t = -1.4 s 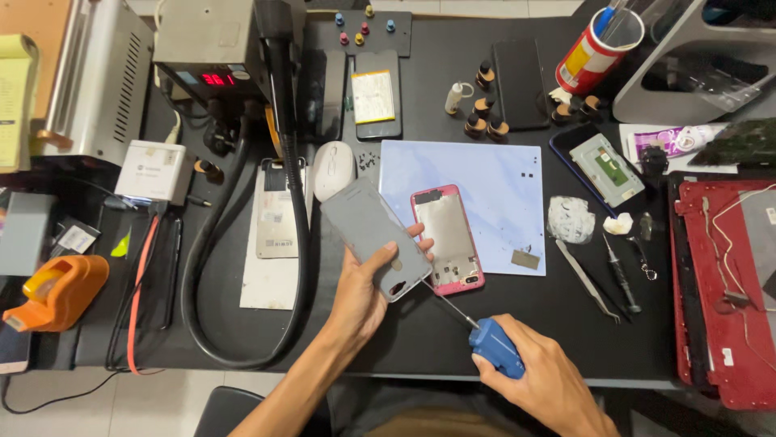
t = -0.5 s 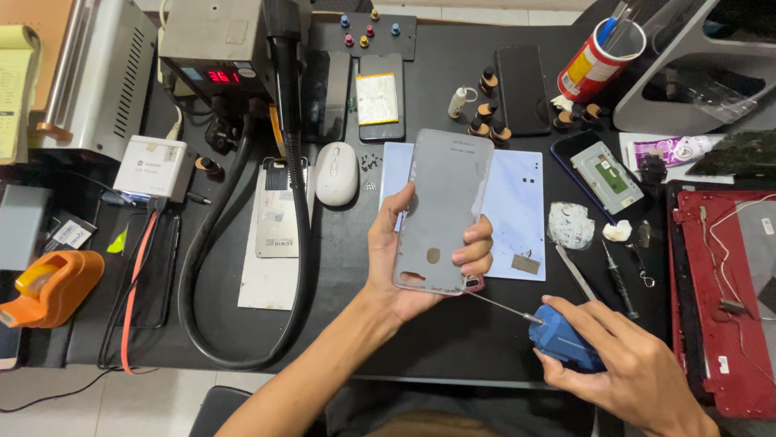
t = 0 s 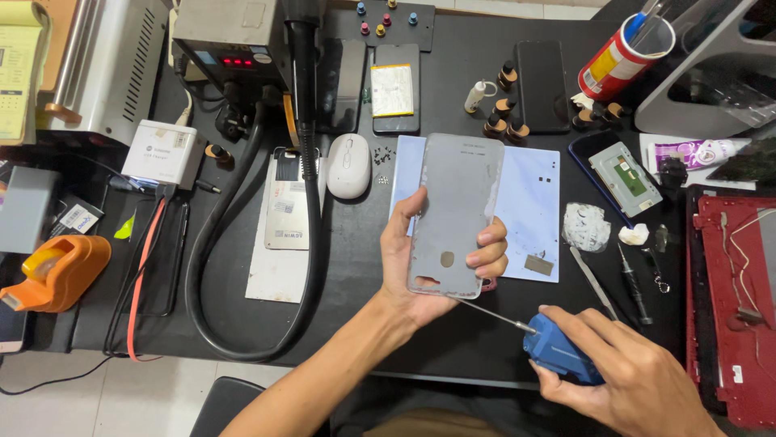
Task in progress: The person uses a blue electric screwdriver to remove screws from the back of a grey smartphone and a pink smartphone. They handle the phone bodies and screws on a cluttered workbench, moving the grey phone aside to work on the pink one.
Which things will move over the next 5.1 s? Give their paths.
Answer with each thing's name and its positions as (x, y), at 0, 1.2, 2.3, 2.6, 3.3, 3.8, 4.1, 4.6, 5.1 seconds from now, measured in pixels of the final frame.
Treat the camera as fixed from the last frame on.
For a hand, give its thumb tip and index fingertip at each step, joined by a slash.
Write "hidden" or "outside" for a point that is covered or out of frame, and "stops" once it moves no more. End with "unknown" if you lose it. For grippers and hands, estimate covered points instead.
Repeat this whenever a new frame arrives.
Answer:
grey phone back cover: (456, 215) (414, 204) (401, 204) (396, 200) (402, 203) (399, 205) (398, 205) (399, 206) (405, 210)
blue electric screwdriver: (560, 350) (486, 351) (488, 357) (488, 356) (490, 352) (487, 355) (485, 358) (484, 356) (485, 351)
left hand: (419, 186)/(482, 211) (370, 173)/(454, 183) (331, 181)/(429, 189) (328, 179)/(426, 187) (340, 177)/(436, 190) (338, 175)/(430, 190) (337, 177)/(433, 191) (338, 178)/(434, 193) (345, 179)/(443, 197)
right hand: (543, 373)/(551, 311) (464, 358)/(478, 316) (465, 365)/(481, 323) (466, 367)/(480, 319) stops

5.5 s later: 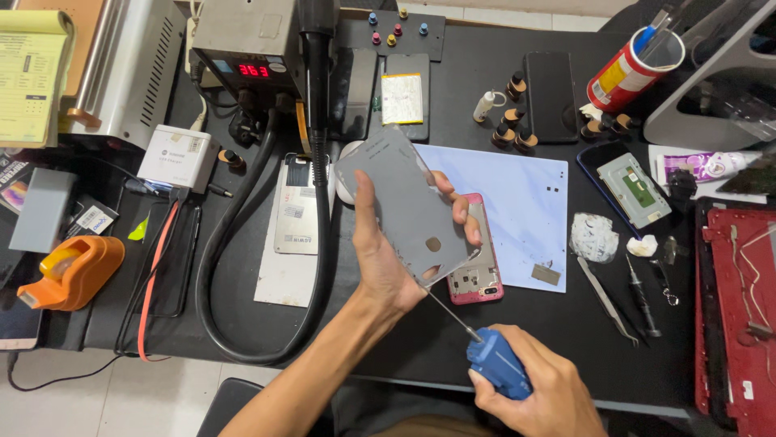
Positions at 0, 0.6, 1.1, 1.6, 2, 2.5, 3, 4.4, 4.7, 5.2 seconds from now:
grey phone back cover: (407, 208) (414, 206) (414, 204) (433, 216) (448, 227) (453, 230) (444, 218) (449, 236) (434, 224) (452, 239)
blue electric screwdriver: (498, 363) (533, 352) (532, 349) (550, 350) (540, 346) (533, 349) (528, 350) (485, 365) stops
left hand: (348, 176)/(443, 194) (378, 165)/(454, 199) (382, 167)/(458, 200) (399, 158)/(474, 212) (419, 166)/(487, 233) (413, 168)/(490, 239) (372, 172)/(486, 212) (379, 211)/(493, 226) (357, 202)/(481, 210) (381, 216)/(496, 228)
right hand: (477, 375)/(487, 328) (506, 364)/(520, 314) (505, 358)/(522, 311) (527, 369)/(535, 313) (518, 365)/(527, 306) (511, 370)/(519, 310) (502, 363)/(517, 318) (464, 374)/(477, 333) stops

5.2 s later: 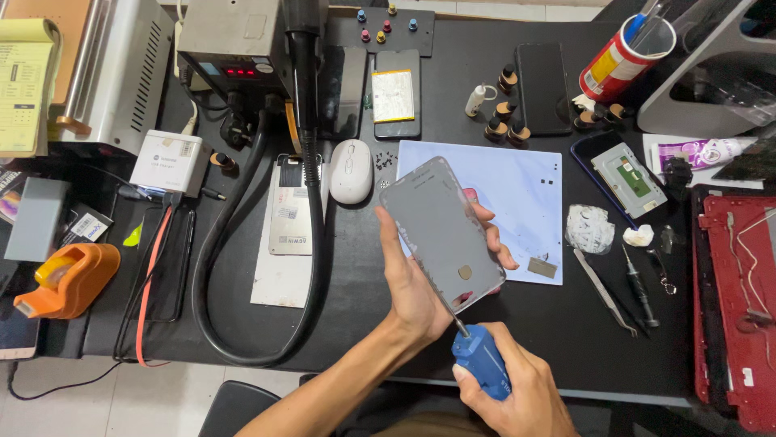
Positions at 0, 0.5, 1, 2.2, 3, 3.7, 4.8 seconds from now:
grey phone back cover: (443, 234) (463, 237) (470, 252) (447, 249) (453, 254) (469, 267) (508, 294)
blue electric screwdriver: (481, 361) (501, 358) (534, 342) (503, 347) (496, 349) (497, 341) (600, 325)
left hand: (371, 214)/(486, 222) (396, 209)/(494, 195) (391, 206)/(480, 191) (347, 181)/(430, 203) (372, 190)/(450, 213) (391, 214)/(474, 230) (446, 199)/(510, 244)
right hand: (461, 370)/(473, 329) (486, 352)/(476, 322) (531, 339)/(505, 304) (481, 359)/(497, 309) (474, 359)/(487, 317) (476, 348)/(494, 310) (598, 308)/(566, 277)

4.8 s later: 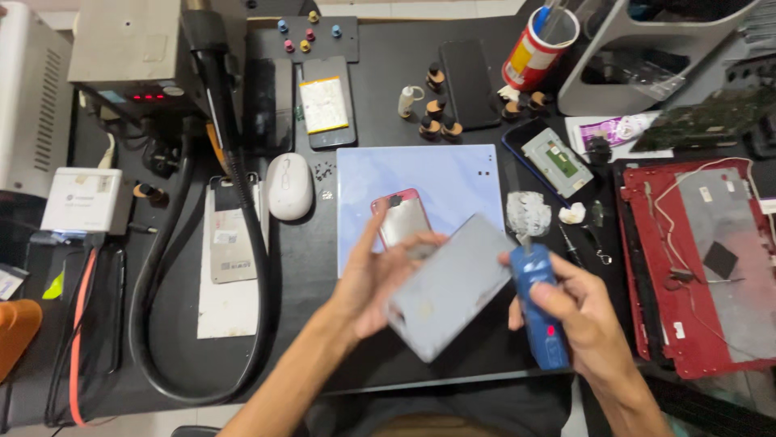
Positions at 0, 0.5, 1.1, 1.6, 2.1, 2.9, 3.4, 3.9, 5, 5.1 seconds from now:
grey phone back cover: (451, 286) (409, 225) (376, 229) (381, 233) (374, 232) (343, 220) (356, 220) (349, 212) (338, 224) (338, 224)
blue electric screwdriver: (538, 303) (463, 353) (485, 339) (474, 341) (467, 348) (451, 374) (471, 368) (475, 351) (473, 371) (472, 371)
left hand: (379, 202)/(447, 238) (409, 229)/(432, 205) (339, 186)/(425, 187) (345, 188)/(430, 193) (332, 192)/(415, 184) (284, 196)/(371, 157) (291, 191)/(389, 159) (354, 211)/(359, 160) (261, 201)/(359, 200) (259, 202)/(357, 201)
right hand: (533, 288)/(505, 262) (460, 347)/(432, 303) (470, 354)/(466, 296) (459, 359)/(457, 302) (452, 366)/(451, 307) (430, 393)/(430, 345) (457, 385)/(444, 339) (452, 367)/(461, 313) (454, 382)/(464, 339) (454, 383)/(464, 341)

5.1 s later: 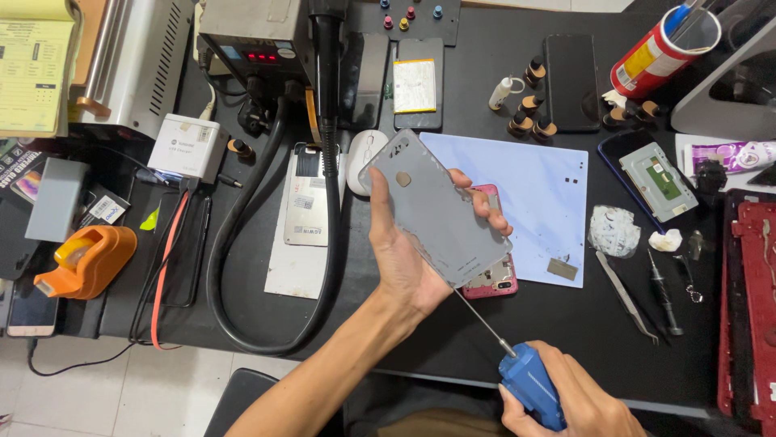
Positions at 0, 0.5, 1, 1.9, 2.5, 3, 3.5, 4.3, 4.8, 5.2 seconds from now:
grey phone back cover: (435, 209) (449, 220) (462, 230) (456, 225) (431, 214) (422, 205) (426, 207) (468, 218) (482, 230) (536, 311)
blue electric screwdriver: (532, 384) (522, 378) (518, 370) (524, 367) (568, 356) (583, 355) (563, 361) (604, 349) (623, 347) (603, 365)
left hand: (361, 174)/(459, 188) (371, 183)/(474, 200) (384, 193)/(490, 212) (383, 188)/(486, 210) (381, 159)/(457, 189) (374, 153)/(453, 181) (379, 156)/(457, 189) (488, 226)/(509, 186) (497, 257)/(518, 230) (539, 344)/(545, 312)
right hand: (511, 391)/(527, 351) (498, 384)/(517, 343) (489, 375)/(513, 329) (495, 373)/(518, 328) (537, 359)/(564, 319) (550, 357)/(577, 318) (533, 365)/(557, 320) (570, 355)/(596, 309) (590, 354)/(613, 306) (588, 361)/(562, 313)

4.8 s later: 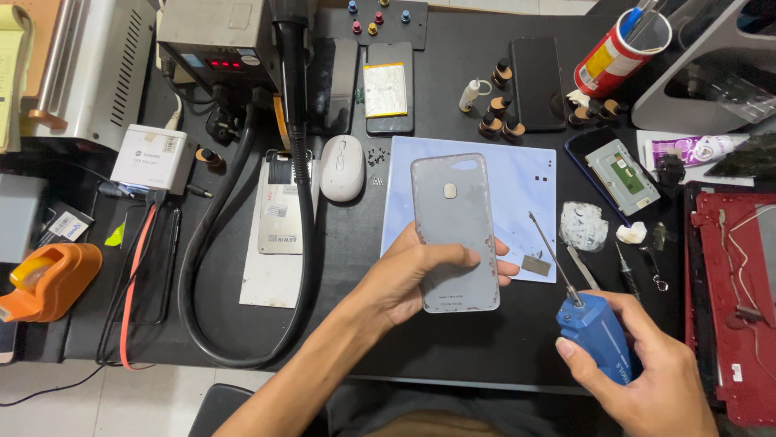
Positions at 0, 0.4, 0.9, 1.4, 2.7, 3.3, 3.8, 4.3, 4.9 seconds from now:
grey phone back cover: (455, 233) (511, 309) (549, 339) (580, 359) (640, 339) (635, 339) (635, 357) (641, 320) (619, 234)
blue electric screwdriver: (595, 340) (576, 359) (613, 353) (630, 357) (694, 348) (682, 347) (685, 360) (701, 336) (651, 301)
left hand: (470, 259)/(489, 231) (514, 342)/(520, 310) (516, 296)/(505, 289) (514, 307)/(503, 302) (505, 279)/(504, 282) (567, 276)/(554, 271) (553, 283)/(544, 286) (519, 234)/(533, 232) (557, 273)/(564, 229)
right hand: (565, 348)/(585, 300) (561, 356)/(536, 310) (582, 361)/(559, 320) (603, 370)/(570, 336) (661, 361)/(640, 324) (648, 360)/(631, 327) (660, 377)/(637, 335) (682, 343)/(666, 300) (675, 285)/(630, 253)

